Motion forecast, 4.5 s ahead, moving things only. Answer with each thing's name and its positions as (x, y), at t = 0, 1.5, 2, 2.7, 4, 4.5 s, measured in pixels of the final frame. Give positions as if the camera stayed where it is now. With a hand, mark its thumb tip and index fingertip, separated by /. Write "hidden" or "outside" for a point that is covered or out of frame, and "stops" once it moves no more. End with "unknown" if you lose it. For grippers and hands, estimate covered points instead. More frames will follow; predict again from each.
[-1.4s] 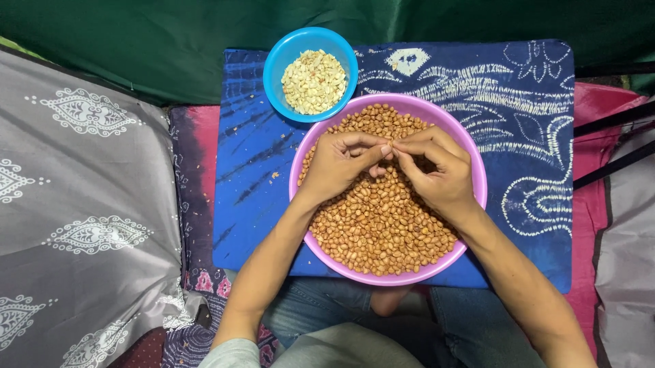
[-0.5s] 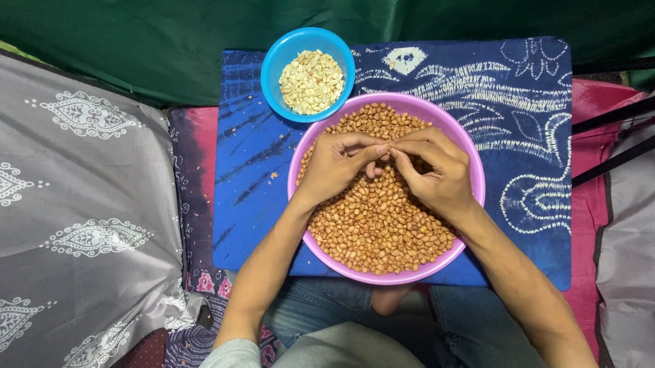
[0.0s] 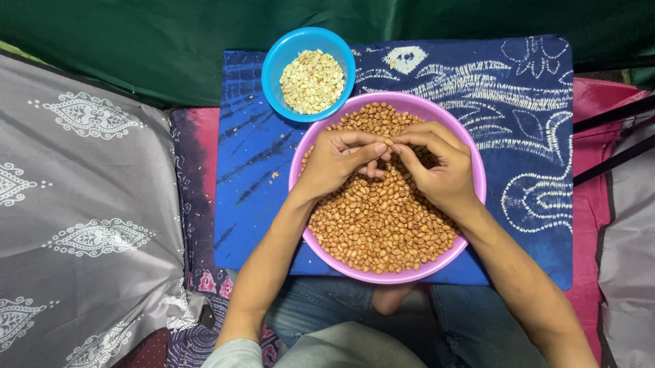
right hand: (398, 144)/(397, 140) (395, 152)/(393, 150) (396, 150)/(394, 147) (394, 153)/(396, 150) stops

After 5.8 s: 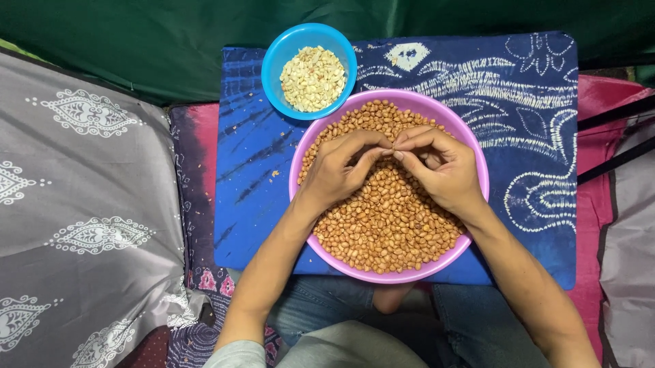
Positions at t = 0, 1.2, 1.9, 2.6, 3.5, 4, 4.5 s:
left hand: (381, 147)/(389, 142) (385, 148)/(390, 135) (385, 147)/(390, 139) (389, 157)/(393, 151) stops
right hand: (397, 154)/(397, 146) (403, 153)/(406, 134) (402, 151)/(398, 141) (403, 153)/(396, 150) stops

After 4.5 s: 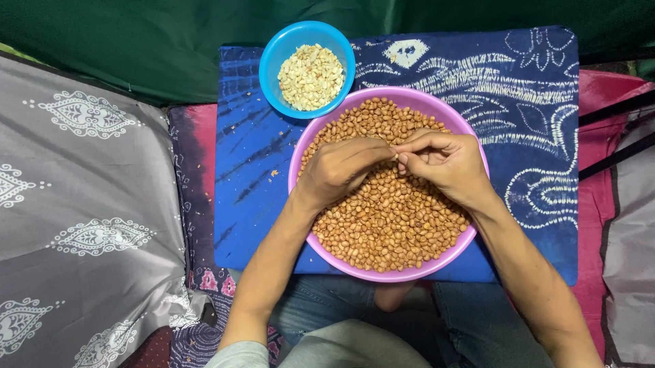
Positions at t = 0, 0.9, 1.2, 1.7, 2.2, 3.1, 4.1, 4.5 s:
left hand: (384, 155)/(394, 154) (384, 156)/(393, 155) (383, 157)/(392, 156) (383, 156)/(392, 154) (380, 155)/(390, 154) (382, 158)/(395, 159) (387, 160)/(394, 148) (383, 152)/(387, 142)

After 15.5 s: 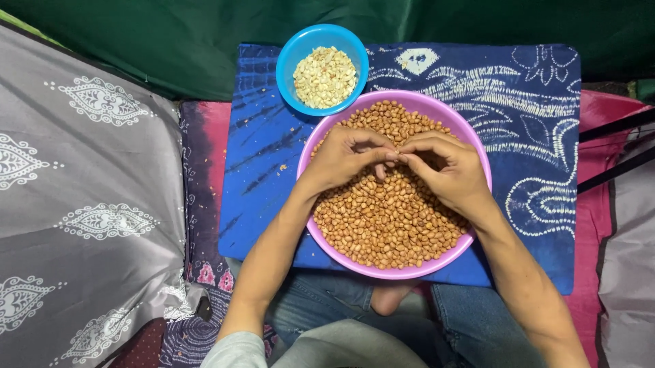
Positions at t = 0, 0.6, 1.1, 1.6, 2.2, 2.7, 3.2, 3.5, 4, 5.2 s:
left hand: (390, 157)/(396, 151) (388, 146)/(392, 143) (392, 153)/(396, 149) (395, 156)/(399, 151) (394, 155)/(399, 150) (390, 157)/(399, 148) (383, 159)/(394, 147) (362, 133)/(370, 118) (333, 91)/(336, 85) (400, 130)/(407, 121)
right hand: (404, 158)/(404, 153) (406, 158)/(406, 156) (405, 158)/(400, 149) (405, 159)/(405, 156) (407, 160)/(407, 150) (403, 153)/(404, 150) (400, 152)/(398, 147) (385, 146)/(380, 138) (356, 85)/(344, 79) (408, 131)/(405, 125)

